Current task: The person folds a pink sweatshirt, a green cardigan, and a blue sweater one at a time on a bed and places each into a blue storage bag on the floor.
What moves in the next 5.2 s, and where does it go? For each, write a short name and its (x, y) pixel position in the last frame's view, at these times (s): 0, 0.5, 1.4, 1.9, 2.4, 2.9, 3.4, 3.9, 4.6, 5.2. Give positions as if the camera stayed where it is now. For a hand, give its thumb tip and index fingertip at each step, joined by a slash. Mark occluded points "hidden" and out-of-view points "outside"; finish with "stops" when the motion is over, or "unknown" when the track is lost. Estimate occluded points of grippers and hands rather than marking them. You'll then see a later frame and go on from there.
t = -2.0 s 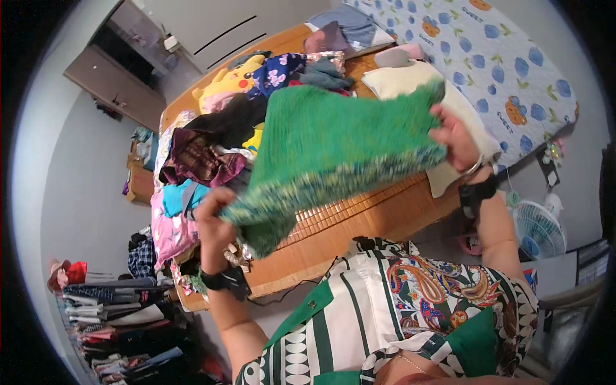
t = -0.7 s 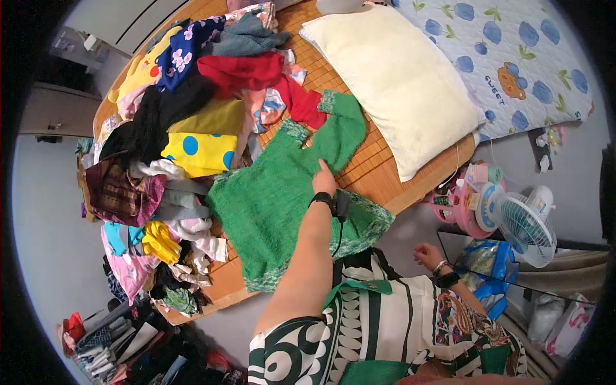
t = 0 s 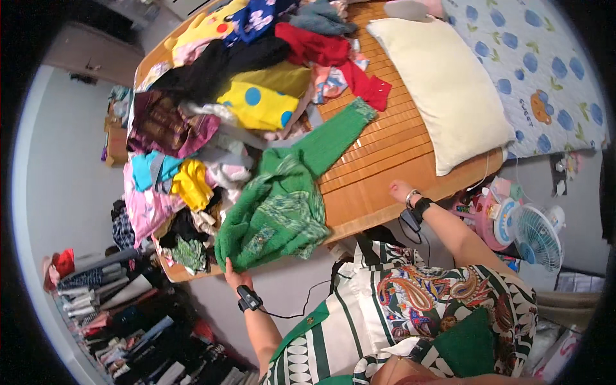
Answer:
green knitted cardigan: (279, 202) (278, 208) (281, 207) (318, 233) (336, 158) (329, 161) (329, 183) (332, 179) (355, 241) (345, 171)
left hand: (227, 256)/(227, 250) (241, 265)/(236, 260) (246, 261)/(245, 258) (208, 262)/(211, 251) (278, 207)/(271, 206) (313, 219)/(297, 211) (333, 250)/(335, 245) (286, 191)/(279, 177) (234, 245)/(232, 239) (298, 237)/(280, 227)
right hand: (389, 188)/(389, 186) (312, 181)/(311, 156) (330, 173)/(324, 157) (463, 152)/(458, 135) (416, 162)/(419, 142) (397, 181)/(401, 163) (388, 235)/(382, 230) (372, 129)/(369, 115) (475, 171)/(474, 163) (400, 208)/(397, 193)

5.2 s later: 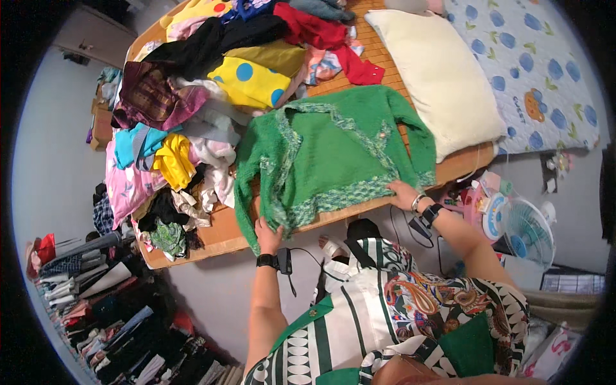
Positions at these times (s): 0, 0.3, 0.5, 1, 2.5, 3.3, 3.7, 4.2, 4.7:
green knitted cardigan: (332, 156) (326, 159) (324, 154) (319, 152) (325, 162) (322, 158) (325, 162) (322, 156) (331, 159)
left hand: (281, 225)/(261, 213) (283, 224)/(259, 214) (292, 230)/(266, 212) (288, 239)/(280, 227) (269, 212)/(265, 210) (328, 196)/(325, 193) (346, 202)/(335, 202) (332, 207)/(328, 207) (308, 204)/(305, 203)
right hand: (389, 196)/(386, 181) (341, 181)/(338, 167) (297, 156)/(300, 137) (312, 107)/(309, 106) (382, 192)/(390, 178) (331, 123)/(331, 116) (344, 96)/(349, 97) (350, 127)/(352, 110) (380, 199)/(391, 186)

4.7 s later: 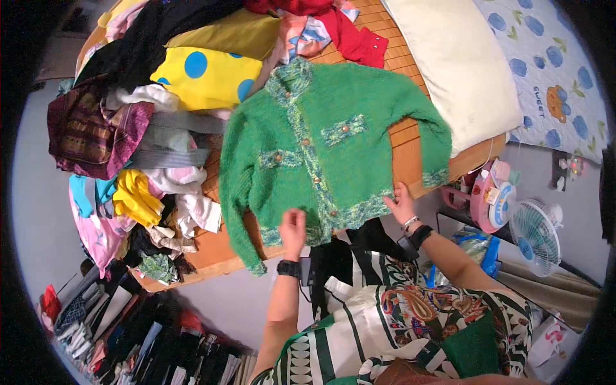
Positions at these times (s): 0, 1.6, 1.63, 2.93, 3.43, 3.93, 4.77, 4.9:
green knitted cardigan: (322, 152) (327, 147) (329, 147) (324, 141) (320, 148) (292, 166) (312, 154) (317, 149)
left hand: (302, 212)/(298, 211) (337, 231)/(343, 221) (338, 230)/(344, 221) (313, 220)/(303, 198) (225, 229)/(203, 232) (262, 258)/(260, 255) (306, 231)/(277, 221) (310, 232)/(286, 217)
right hand: (385, 196)/(395, 180) (379, 196)/(371, 180) (380, 196)/(372, 179) (322, 187)/(305, 172) (334, 217)/(320, 201) (280, 262)/(263, 225) (343, 157)/(337, 153) (362, 116)/(350, 107)

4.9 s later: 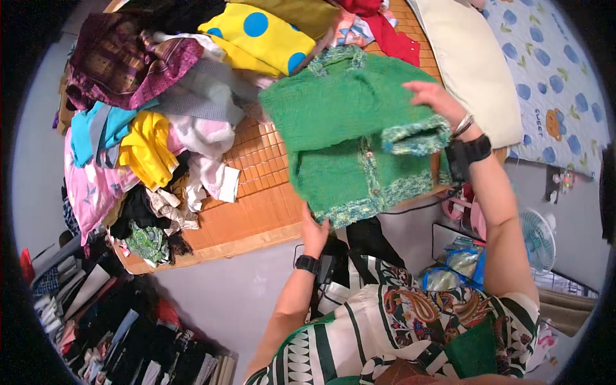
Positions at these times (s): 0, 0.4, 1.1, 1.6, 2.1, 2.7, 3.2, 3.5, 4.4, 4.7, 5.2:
green knitted cardigan: (356, 130) (370, 127) (374, 132) (375, 128) (370, 123) (367, 125) (362, 127) (394, 121) (372, 126) (372, 131) (435, 119)
left hand: (328, 218)/(305, 200) (359, 219)/(364, 196) (344, 158)/(328, 136) (350, 205)/(345, 189) (353, 206)/(342, 197) unknown
right hand: (415, 100)/(404, 93) (440, 130)/(422, 111) (366, 208)/(370, 184) (356, 146)/(365, 125) (320, 92)/(327, 71) (395, 118)/(405, 102) (457, 163)/(463, 157) (503, 158)/(503, 157) (512, 136)/(509, 137) (500, 143)/(502, 138) (517, 156)/(516, 144)

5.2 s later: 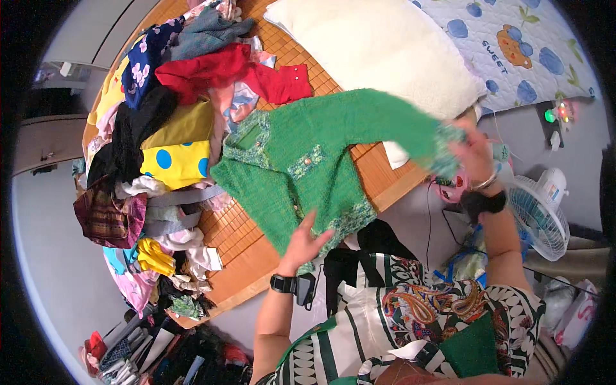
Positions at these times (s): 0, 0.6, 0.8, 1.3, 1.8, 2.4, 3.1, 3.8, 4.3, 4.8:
green knitted cardigan: (298, 173) (301, 181) (284, 189) (280, 188) (287, 188) (302, 208) (295, 202) (303, 206) (343, 239) (411, 235)
left hand: (326, 236)/(316, 214) (242, 149)/(237, 138) (156, 138)/(150, 119) (311, 270)/(320, 250) (268, 239)/(272, 224) (290, 248)/(292, 232) (306, 225)/(287, 208) (277, 229)/(280, 222) (300, 242)/(297, 232) (408, 202)/(402, 205)
right hand: (448, 143)/(443, 127) (367, 203)/(372, 185) (369, 215)/(372, 194) (330, 237)/(326, 231) (355, 195)/(337, 179) (356, 210)/(337, 205) (317, 222)/(305, 202) (340, 208)/(342, 201) (377, 241)/(369, 238) (418, 262)/(416, 252)

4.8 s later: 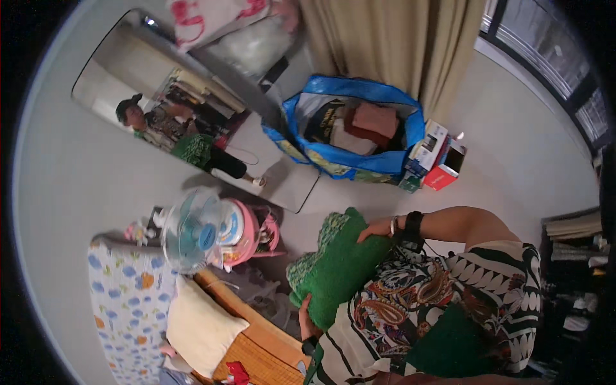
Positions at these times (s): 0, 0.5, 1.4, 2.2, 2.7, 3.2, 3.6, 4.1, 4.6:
green knitted cardigan: (339, 265) (341, 227) (344, 168) (351, 148) (350, 147) (355, 137) (350, 160) (352, 158) (345, 124)
blue storage bag: (348, 130) (348, 130) (348, 130) (326, 127) (322, 116) (337, 116) (345, 119) (330, 126) (319, 126)
left hand: (309, 294)/(314, 288) (299, 232)/(307, 235) (337, 203)/(338, 198) (379, 192)/(370, 188) (368, 181)/(369, 179) (363, 149)/(365, 143) (347, 157)/(351, 143) (334, 173)/(336, 163) (311, 146)/(309, 136)
right hand: (364, 235)/(354, 239) (378, 213)/(374, 218) (369, 152)/(372, 148) (363, 169)/(365, 155) (381, 177)/(377, 171) (383, 174)/(384, 172) (388, 176)/(385, 173) (378, 172)/(377, 169) (387, 175)/(382, 167)

